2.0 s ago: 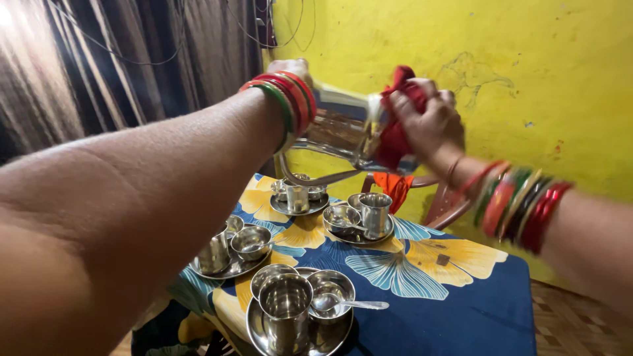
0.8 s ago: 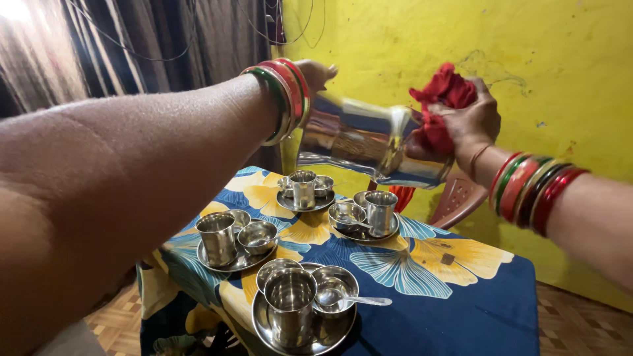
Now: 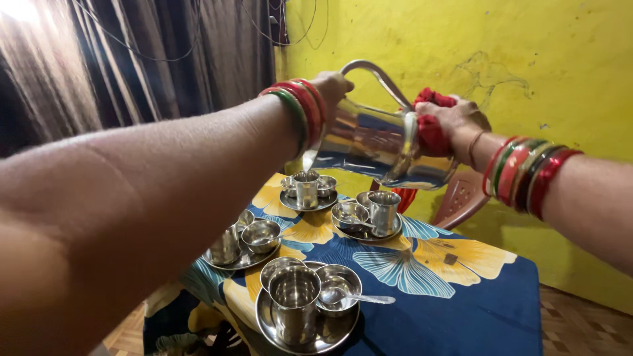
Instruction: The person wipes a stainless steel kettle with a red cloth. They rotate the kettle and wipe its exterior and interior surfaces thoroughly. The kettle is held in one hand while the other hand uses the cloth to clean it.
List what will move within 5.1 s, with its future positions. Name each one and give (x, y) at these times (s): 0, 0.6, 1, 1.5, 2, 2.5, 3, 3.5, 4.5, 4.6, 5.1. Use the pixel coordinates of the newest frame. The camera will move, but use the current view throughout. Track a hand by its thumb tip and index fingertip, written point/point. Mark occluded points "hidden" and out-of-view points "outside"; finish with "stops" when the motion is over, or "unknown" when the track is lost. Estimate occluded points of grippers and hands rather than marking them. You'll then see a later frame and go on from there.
stainless steel kettle: (374, 143) (382, 137) (373, 139) (377, 143) (369, 144) (360, 139) (351, 140) (365, 137) (386, 164) (383, 164) (387, 157)
red cloth: (431, 123) (402, 100) (410, 117) (400, 120) (381, 121) (358, 126) (353, 128) (386, 125) (415, 142) (413, 145) (406, 143)
left hand: (350, 80)/(347, 100) (380, 76)/(390, 94) (374, 96)/(380, 113) (399, 101)/(403, 115) (386, 103)/(390, 113) (387, 110)/(390, 122) (384, 109)/(387, 122) (357, 107)/(354, 119) (377, 125)/(388, 125) (386, 130)/(396, 127) (399, 128)/(409, 132)
right hand: (423, 104)/(436, 108) (413, 76)/(419, 74) (413, 98)/(424, 93) (395, 104)/(407, 97) (381, 117)/(398, 107) (361, 123)/(367, 103) (359, 112)/(368, 99) (384, 108)/(398, 101) (402, 116)/(402, 118) (385, 117)/(382, 115) (379, 100)/(373, 100)

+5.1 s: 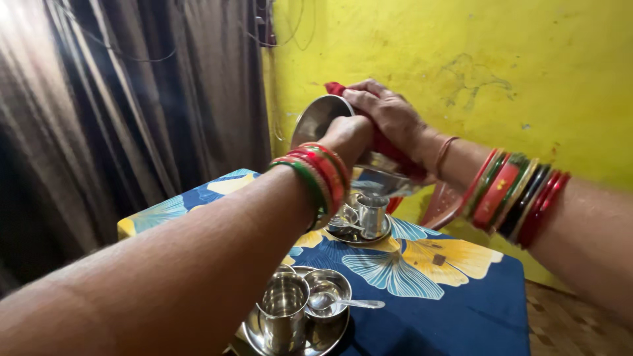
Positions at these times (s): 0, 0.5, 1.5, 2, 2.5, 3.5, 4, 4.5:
stainless steel kettle: (368, 156) (372, 155) (332, 170) (346, 174) (339, 176) (327, 186) (333, 188) (334, 187)
red cloth: (386, 141) (425, 154) (355, 176) (369, 178) (361, 188) (347, 194) stops
left hand: (379, 127)/(389, 130) (392, 136)/(395, 140) (342, 144)/(359, 151) (326, 123)/(359, 141) (308, 125)/(349, 132) (303, 134)/(337, 160) (308, 133)/(339, 157) (309, 136)/(339, 156)
right hand: (357, 100)/(352, 99) (419, 128)/(421, 133) (346, 138)/(345, 129) (351, 139)/(356, 129) (341, 145)/(343, 137) (333, 153)/(336, 145) (328, 151)/(334, 144) (333, 156)/(341, 148)

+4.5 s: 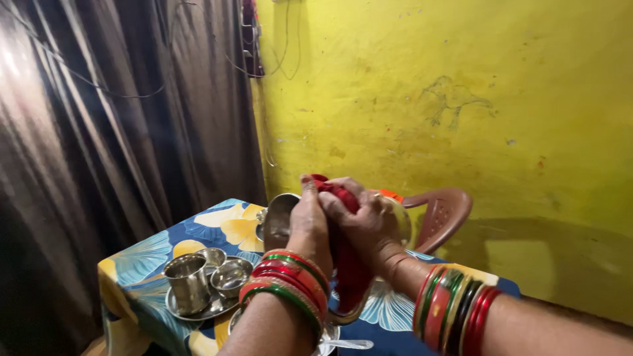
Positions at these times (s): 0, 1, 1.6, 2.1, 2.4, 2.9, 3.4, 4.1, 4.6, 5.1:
stainless steel kettle: (331, 225) (334, 216) (362, 223) (353, 206) (346, 208) (354, 207) (362, 214) (356, 214) (345, 218) (342, 229)
red cloth: (346, 237) (347, 230) (404, 211) (378, 208) (363, 219) (361, 217) (411, 205) (380, 225) (370, 231) (369, 239)
left hand: (307, 175)/(337, 193) (313, 160)/(344, 184) (327, 163)/(356, 188) (336, 157)/(367, 168) (329, 157)/(360, 168) (337, 159)/(365, 170) (378, 166)/(391, 183) (345, 164)/(369, 168) (321, 179)/(353, 204) (304, 178)/(342, 195)
right hand: (329, 197)/(338, 187) (332, 180)/(336, 174) (403, 176)/(399, 185) (360, 170)/(367, 177) (340, 175)/(339, 166) (342, 170)/(347, 164) (392, 174)/(389, 190) (360, 170)/(355, 173) (337, 175)/(334, 175) (336, 184)/(336, 183)

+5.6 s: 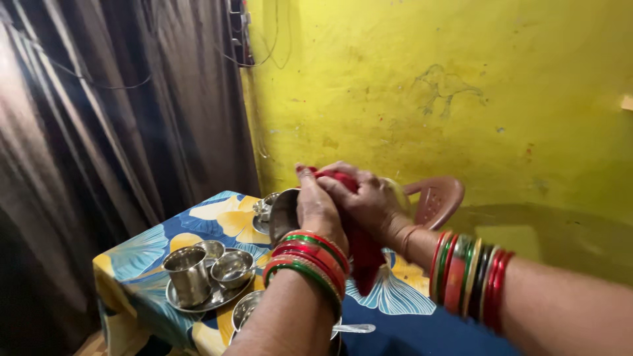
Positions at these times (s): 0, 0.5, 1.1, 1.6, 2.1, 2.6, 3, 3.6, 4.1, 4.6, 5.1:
stainless steel kettle: (334, 216) (339, 218) (342, 213) (338, 210) (339, 206) (338, 206) (327, 209) (333, 213) (347, 221) (309, 237) (313, 230)
red cloth: (358, 232) (361, 236) (366, 221) (360, 228) (359, 224) (356, 226) (344, 225) (358, 216) (392, 202) (336, 235) (344, 209)
left hand: (294, 165)/(334, 175) (304, 163)/(344, 176) (302, 158)/(343, 170) (297, 157)/(340, 166) (305, 152)/(344, 160) (305, 153)/(345, 163) (294, 160)/(335, 170) (302, 163)/(345, 181) (336, 167)/(335, 183) (251, 210)/(282, 209) (302, 214)/(316, 211)
right hand: (329, 181)/(329, 176) (332, 187)/(333, 181) (337, 176)/(342, 169) (331, 174)/(336, 170) (330, 174)/(335, 166) (327, 171)/(332, 165) (316, 173)/(324, 168) (329, 177)/(339, 174) (368, 182)/(359, 197) (323, 189)/(334, 183) (308, 179)/(300, 181)

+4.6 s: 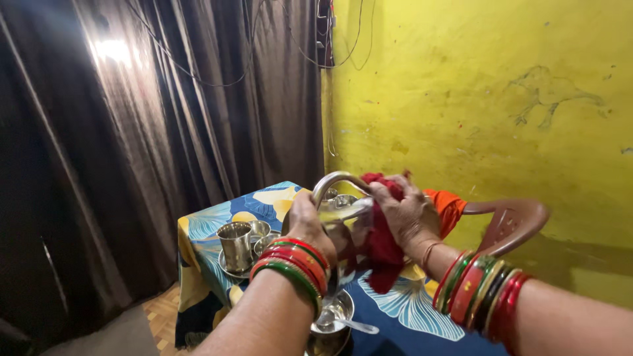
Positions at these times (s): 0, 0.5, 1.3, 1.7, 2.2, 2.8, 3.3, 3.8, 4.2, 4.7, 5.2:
stainless steel kettle: (356, 229) (360, 223) (363, 218) (349, 239) (325, 234) (323, 226) (320, 222) (330, 221) (336, 226) (329, 231) (329, 233)
red cloth: (384, 232) (394, 208) (395, 201) (384, 217) (353, 223) (353, 212) (360, 210) (363, 205) (379, 205) (367, 216) (360, 219)
left hand: (306, 196)/(334, 199) (351, 207)/(365, 205) (356, 214)/(363, 216) (314, 202)/(326, 211) (295, 183)/(318, 192) (284, 177)/(307, 195) (261, 178)/(292, 187) (290, 171)/(304, 196) (291, 171)/(323, 199) (288, 187)/(313, 195) (303, 175)/(327, 187)
right hand: (376, 186)/(388, 183) (361, 175)/(355, 176) (362, 180)/(367, 190) (353, 184)/(357, 186) (315, 188)/(320, 186) (326, 178)/(327, 186) (334, 171)/(350, 165) (333, 175)/(338, 180) (353, 176)/(359, 179) (337, 179)/(344, 177) (329, 181)/(327, 183)

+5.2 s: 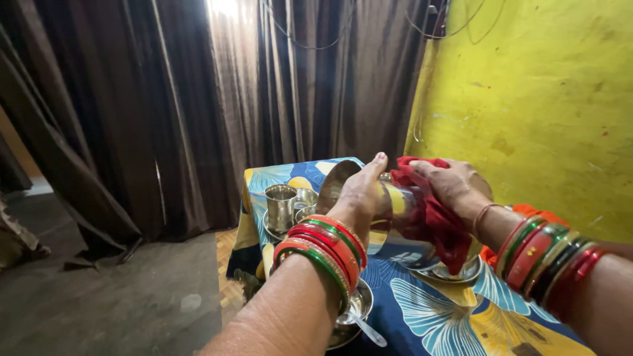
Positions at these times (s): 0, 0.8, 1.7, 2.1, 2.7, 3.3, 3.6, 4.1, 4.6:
stainless steel kettle: (394, 218) (390, 195) (394, 175) (387, 181) (390, 206) (372, 199) (360, 200) (374, 204) (369, 197)
red cloth: (435, 213) (454, 187) (418, 180) (423, 178) (432, 194) (404, 200) (403, 194) (409, 185) (421, 173)
left hand: (382, 147)/(406, 167) (366, 133)/(392, 155) (374, 123)/(393, 143) (362, 127)/(387, 155) (333, 147)/(359, 172) (350, 145)/(371, 157) (330, 149)/(345, 160) (340, 145)/(357, 158) (323, 131)/(350, 150)
right hand: (410, 161)/(407, 163) (428, 150)/(423, 151) (394, 132)/(400, 131) (407, 137)/(405, 141) (413, 148)/(438, 143) (389, 157)/(389, 154) (380, 147)/(388, 154) (384, 142)/(374, 147) (404, 128)/(414, 125)

